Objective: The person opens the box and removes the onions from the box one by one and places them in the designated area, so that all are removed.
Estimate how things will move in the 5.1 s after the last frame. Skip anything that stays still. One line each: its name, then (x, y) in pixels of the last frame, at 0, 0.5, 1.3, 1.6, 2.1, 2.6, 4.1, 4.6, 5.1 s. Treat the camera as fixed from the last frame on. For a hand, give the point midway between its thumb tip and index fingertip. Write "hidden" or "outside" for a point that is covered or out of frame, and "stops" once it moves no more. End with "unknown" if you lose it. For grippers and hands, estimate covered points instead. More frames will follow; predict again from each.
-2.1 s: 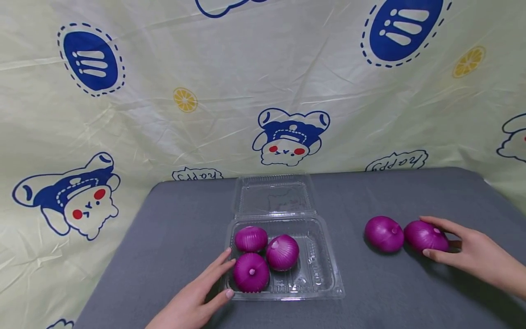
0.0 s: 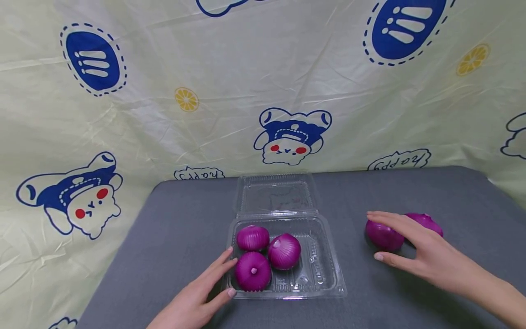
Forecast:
purple onion: (284, 251) (284, 251) (284, 251) (284, 251) (283, 255) (286, 256) (292, 245) (305, 241) (326, 239)
right hand: (378, 237) (352, 248) (315, 263) (302, 259) (290, 256) (293, 258) (295, 249) (307, 243) (328, 242)

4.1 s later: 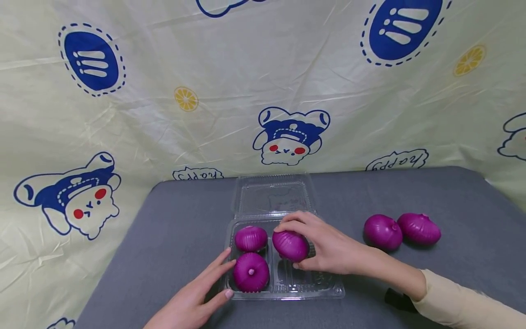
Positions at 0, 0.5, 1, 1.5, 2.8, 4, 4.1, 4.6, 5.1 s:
purple onion: (290, 245) (303, 240) (325, 238) (358, 232) (441, 232) (475, 230) (475, 229) (471, 231) (458, 229)
right hand: (293, 248) (306, 243) (327, 241) (358, 233) (438, 229) (473, 225) (470, 225) (464, 226) (453, 222)

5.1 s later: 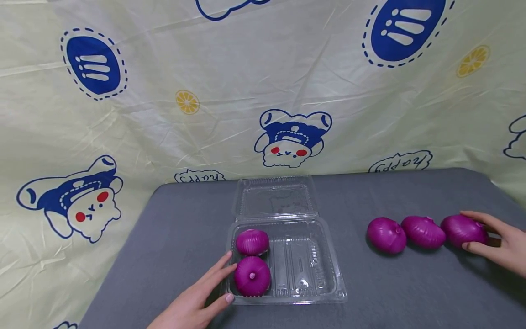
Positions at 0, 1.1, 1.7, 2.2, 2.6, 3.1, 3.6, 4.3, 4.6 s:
right hand: (458, 224) (467, 224) (455, 217) (420, 224) (393, 234) (360, 255) (332, 269) (298, 291) (286, 287)

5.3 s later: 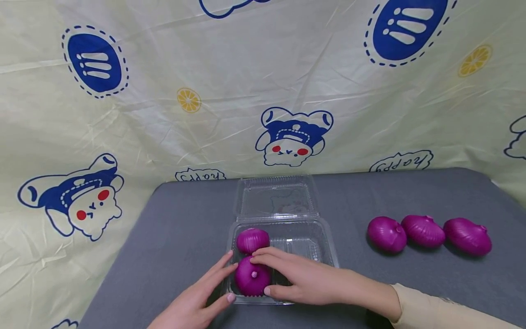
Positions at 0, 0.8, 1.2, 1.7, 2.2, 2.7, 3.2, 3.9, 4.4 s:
purple onion: (253, 276) (254, 277) (258, 277) (274, 266) (286, 266) (310, 264) (350, 269) (382, 275) (403, 276)
right hand: (266, 275) (265, 276) (266, 278) (280, 268) (293, 265) (316, 262) (354, 268) (387, 275) (406, 276)

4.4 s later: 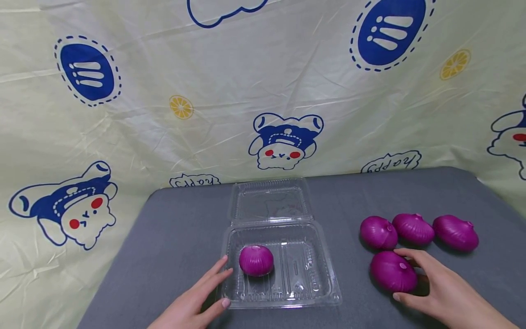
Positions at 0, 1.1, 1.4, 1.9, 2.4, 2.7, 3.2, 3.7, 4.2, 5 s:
purple onion: (256, 260) (256, 260) (256, 260) (256, 260) (256, 260) (256, 260) (256, 260) (255, 260) (260, 264) (266, 268)
right hand: (398, 273) (400, 261) (371, 258) (329, 260) (296, 264) (283, 262) (265, 257) (257, 252) (261, 260) (267, 267)

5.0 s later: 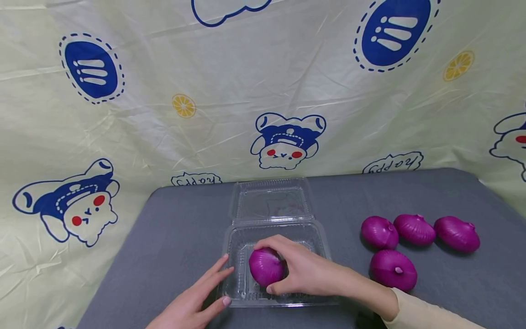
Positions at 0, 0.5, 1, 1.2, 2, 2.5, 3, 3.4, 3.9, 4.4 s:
purple onion: (267, 267) (276, 274) (294, 281) (303, 278) (350, 276) (380, 278) (407, 274) (426, 273) (442, 267) (442, 267)
right hand: (269, 266) (280, 274) (299, 281) (310, 276) (355, 275) (384, 275) (408, 273) (421, 271) (440, 266) (442, 269)

